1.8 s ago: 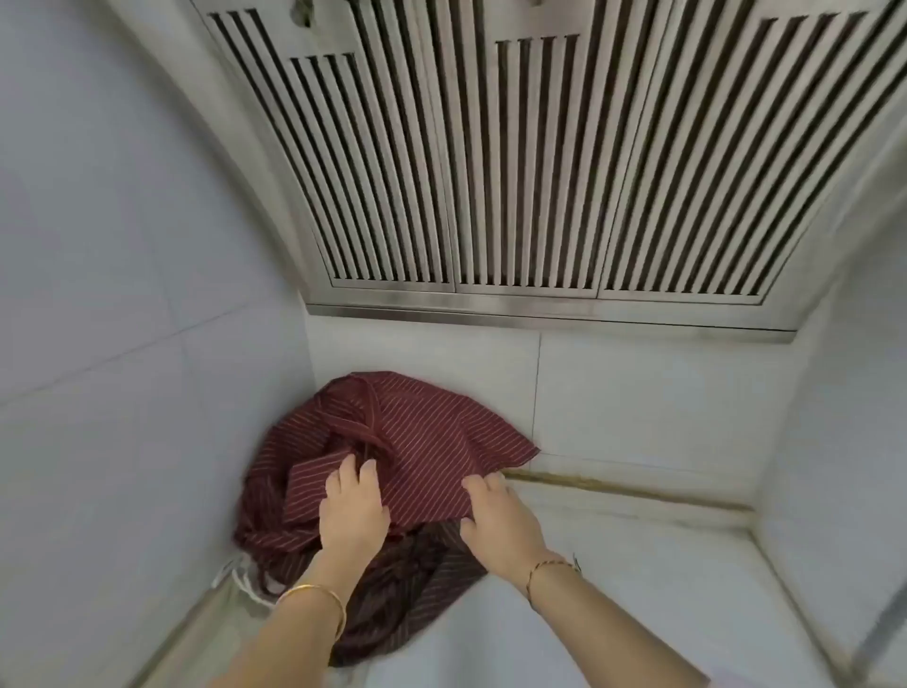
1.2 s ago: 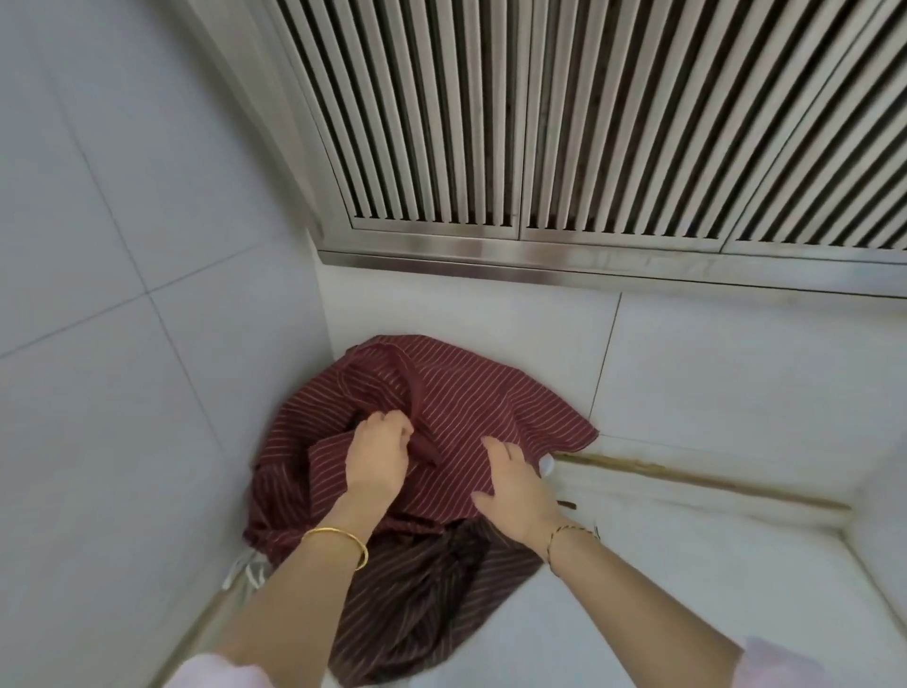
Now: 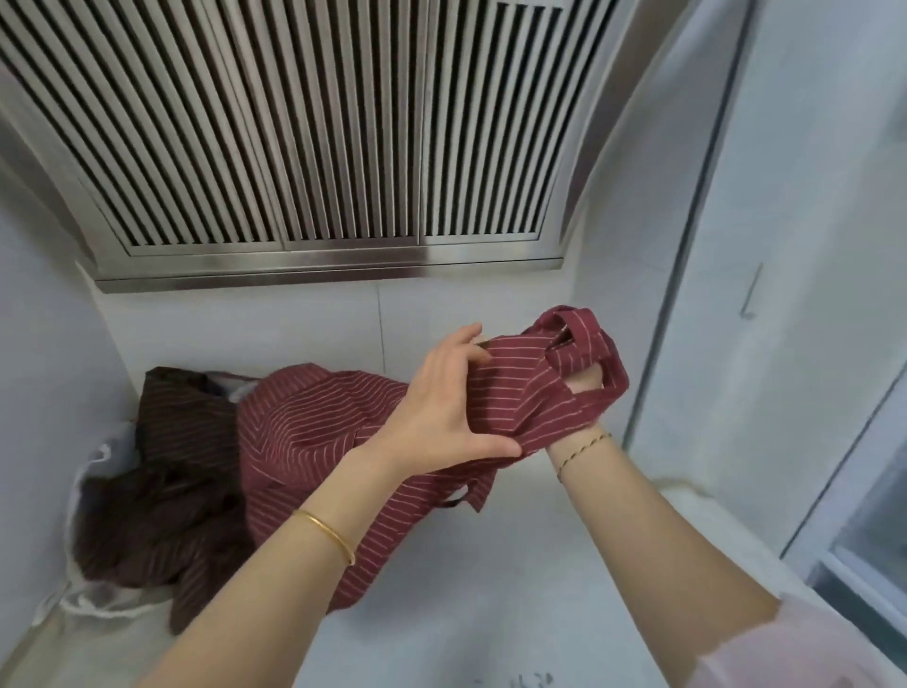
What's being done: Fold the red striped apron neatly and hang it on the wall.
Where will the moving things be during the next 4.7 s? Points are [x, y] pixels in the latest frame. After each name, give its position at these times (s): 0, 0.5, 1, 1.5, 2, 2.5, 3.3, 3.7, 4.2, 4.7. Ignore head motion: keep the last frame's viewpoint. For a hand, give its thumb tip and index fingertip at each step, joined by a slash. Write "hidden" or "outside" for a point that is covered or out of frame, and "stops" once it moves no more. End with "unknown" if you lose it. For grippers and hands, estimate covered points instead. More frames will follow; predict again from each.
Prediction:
red striped apron: [397, 433] [623, 564] outside outside outside outside [540, 671] [533, 562] [522, 596] [506, 591]
left hand: [524, 449]/[491, 353] [554, 451]/[559, 445] [582, 591]/[580, 553] outside [626, 665]/[674, 662] [566, 681]/[592, 662] [372, 450]/[368, 445] [510, 477]/[521, 432] [510, 578]/[508, 518] [484, 504]/[474, 489]
right hand: [540, 308]/[513, 346] [777, 456]/[741, 453] outside outside outside outside [694, 536]/[670, 437] [686, 547]/[712, 520] [524, 548]/[519, 510] [501, 557]/[496, 522]

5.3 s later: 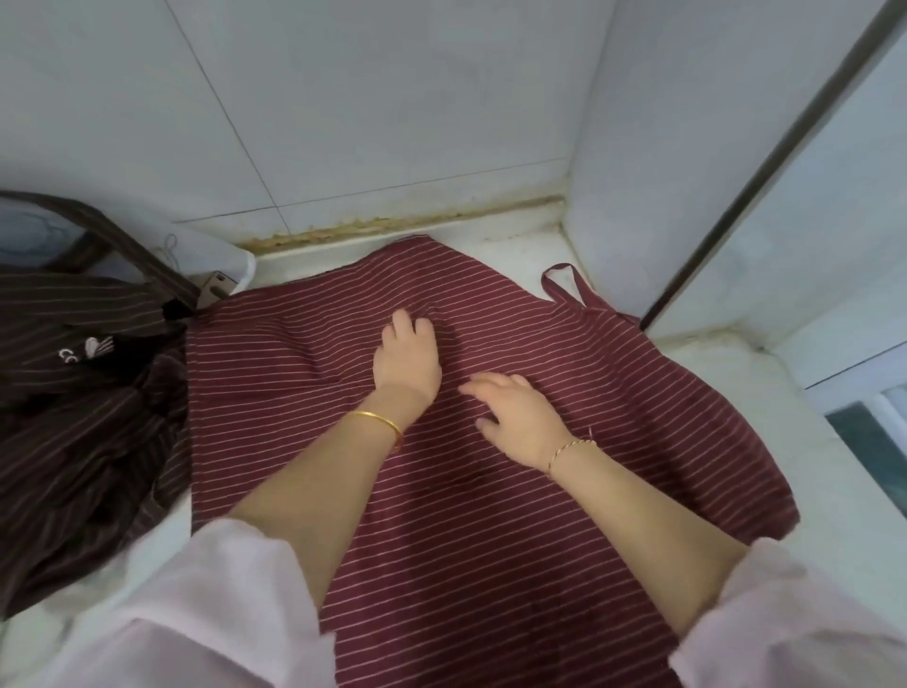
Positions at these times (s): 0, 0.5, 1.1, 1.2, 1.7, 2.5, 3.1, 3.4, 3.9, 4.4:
red striped apron: [461, 461] [469, 478] [451, 546] [451, 546] [475, 583] [482, 540] [424, 509] [420, 499] [421, 557] [447, 538]
left hand: [430, 355]/[419, 322] [438, 401]/[421, 351] outside outside [516, 678]/[509, 685] outside/[354, 666] [304, 461]/[291, 406] [325, 443]/[330, 407] [330, 453]/[323, 456] [379, 421]/[360, 416]
right hand: [478, 415]/[457, 378] [544, 423]/[546, 375] [558, 580]/[533, 575] [575, 606]/[549, 606] outside [640, 609]/[617, 572] [528, 396]/[526, 370] [480, 383]/[474, 382] [481, 439]/[470, 423] [499, 386]/[456, 358]

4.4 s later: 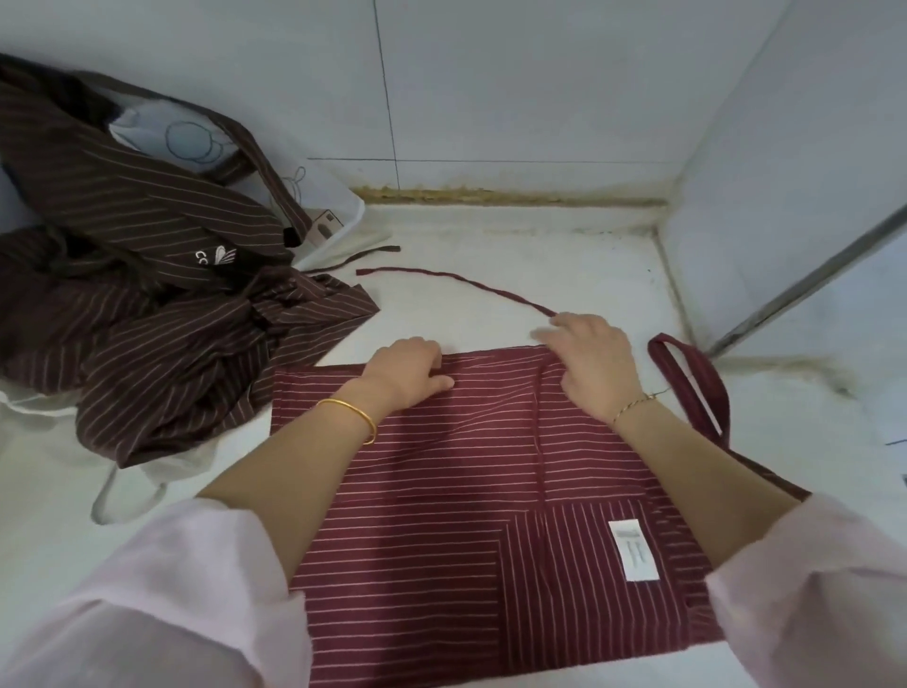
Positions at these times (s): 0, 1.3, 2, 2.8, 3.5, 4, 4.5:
red striped apron: [496, 496] [474, 492] [468, 492] [490, 478] [492, 454] [529, 475] [578, 550]
left hand: [453, 376]/[435, 368] [387, 358]/[380, 357] [333, 356]/[337, 328] [458, 386]/[473, 335] [660, 489]/[681, 445] [722, 473]/[729, 435] [708, 472]/[732, 475]
right hand: [572, 368]/[536, 334] [485, 354]/[507, 352] [521, 340]/[527, 334] [659, 404]/[639, 373] [784, 529]/[769, 511] [799, 460]/[789, 471] [848, 498]/[849, 494]

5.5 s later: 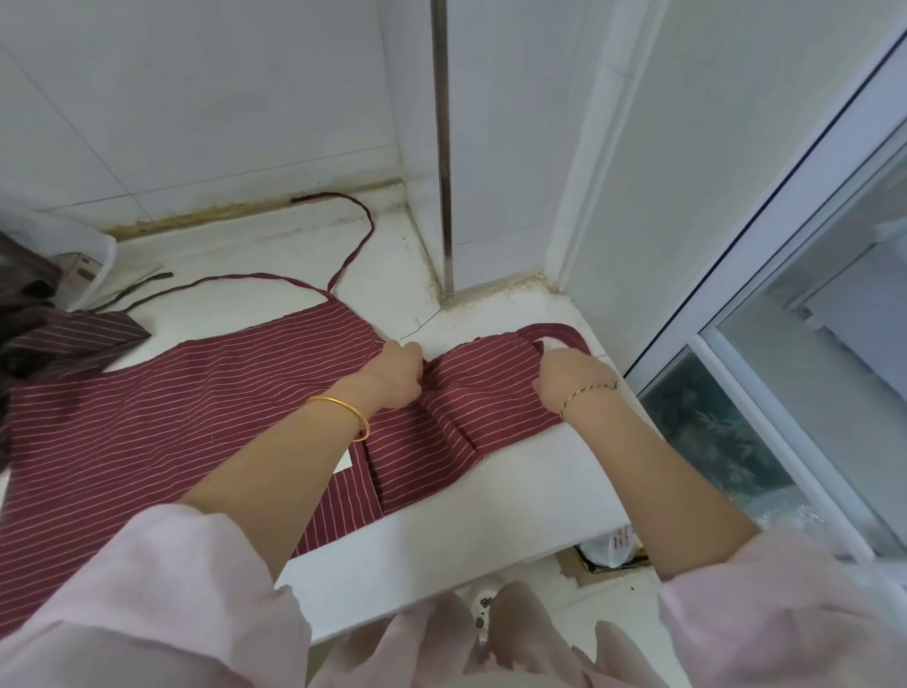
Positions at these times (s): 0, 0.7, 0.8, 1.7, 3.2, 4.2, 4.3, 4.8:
red striped apron: [269, 418] [291, 426] [292, 418] [458, 424] [440, 426] [337, 441] [345, 442] [329, 451]
left hand: [408, 383]/[414, 378] [404, 464]/[421, 361] [409, 451]/[418, 369] [618, 207]/[638, 206] [649, 130]/[660, 135] [425, 395]/[417, 406] [421, 404]/[417, 412] [371, 396]/[371, 393]
right hand: [543, 385]/[543, 365] [557, 369]/[570, 380] [548, 374]/[564, 392] [565, 391]/[570, 400] [589, 365]/[591, 388] [561, 376]/[573, 363] [568, 375]/[573, 365] [469, 383]/[473, 386]

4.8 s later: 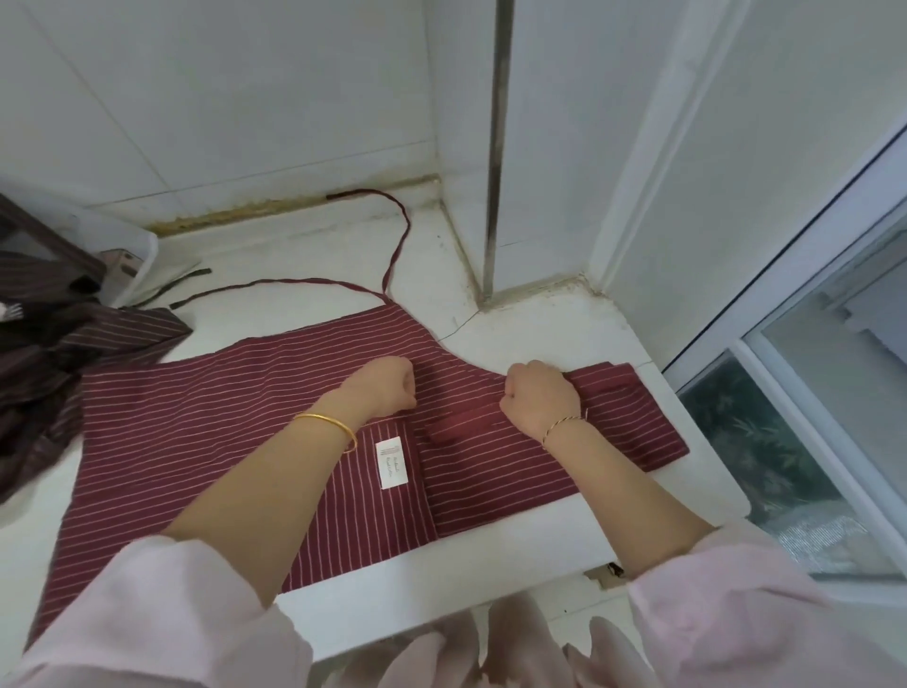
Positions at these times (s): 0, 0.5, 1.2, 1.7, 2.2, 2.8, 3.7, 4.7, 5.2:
red striped apron: [368, 454] [339, 451] [290, 447] [322, 414] [345, 427] [383, 422] [313, 438] [300, 460] [327, 436]
left hand: [410, 398]/[410, 396] [241, 355]/[252, 333] [198, 352]/[206, 346] [178, 442]/[195, 433] [254, 423]/[270, 414] [362, 421]/[394, 368] [299, 414]/[280, 378] [226, 550]/[229, 491] [245, 476]/[263, 473]
right hand: [510, 388]/[512, 391] [354, 333]/[347, 318] [350, 299]/[341, 295] [365, 404]/[364, 401] [386, 446]/[386, 418] [514, 515]/[522, 524] [376, 399]/[366, 337] [383, 501]/[334, 471] [308, 529]/[341, 492]

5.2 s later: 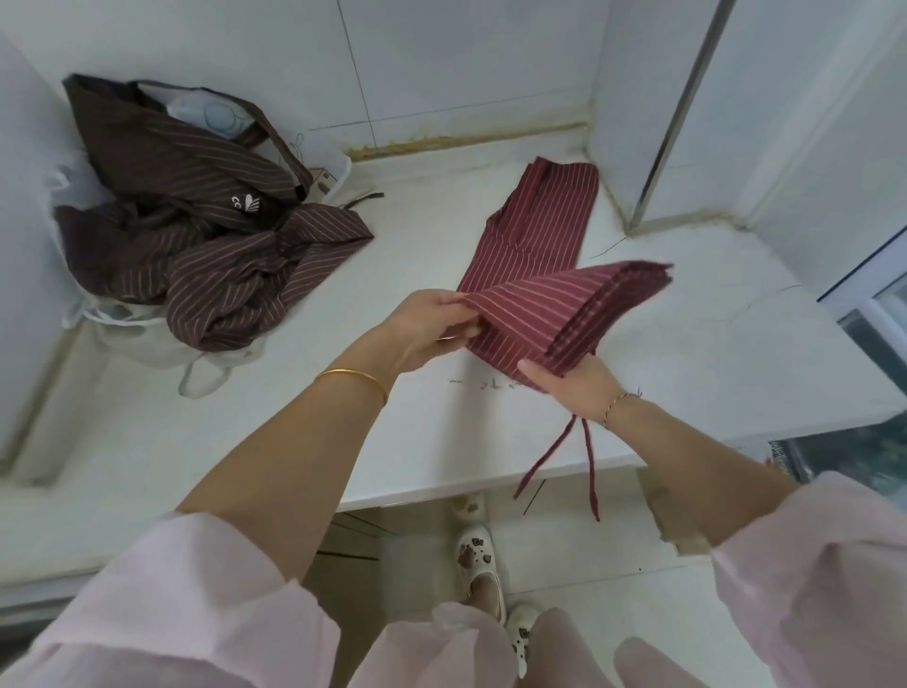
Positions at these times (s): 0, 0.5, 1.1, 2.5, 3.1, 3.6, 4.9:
red striped apron: [539, 291] [539, 271] [538, 306] [535, 293] [535, 299] [535, 296] [516, 276]
left hand: [478, 311]/[489, 311] [501, 198]/[506, 216] [498, 283]/[490, 298] [490, 206]/[480, 199] [534, 233]/[534, 207] [522, 235]/[522, 211] [474, 296]/[475, 296]
right hand: [515, 365]/[524, 355] [569, 246]/[568, 240] [560, 259]/[563, 261] [569, 256]/[576, 262] [556, 270]/[561, 235] [563, 258]/[577, 229] [577, 285]/[569, 285]

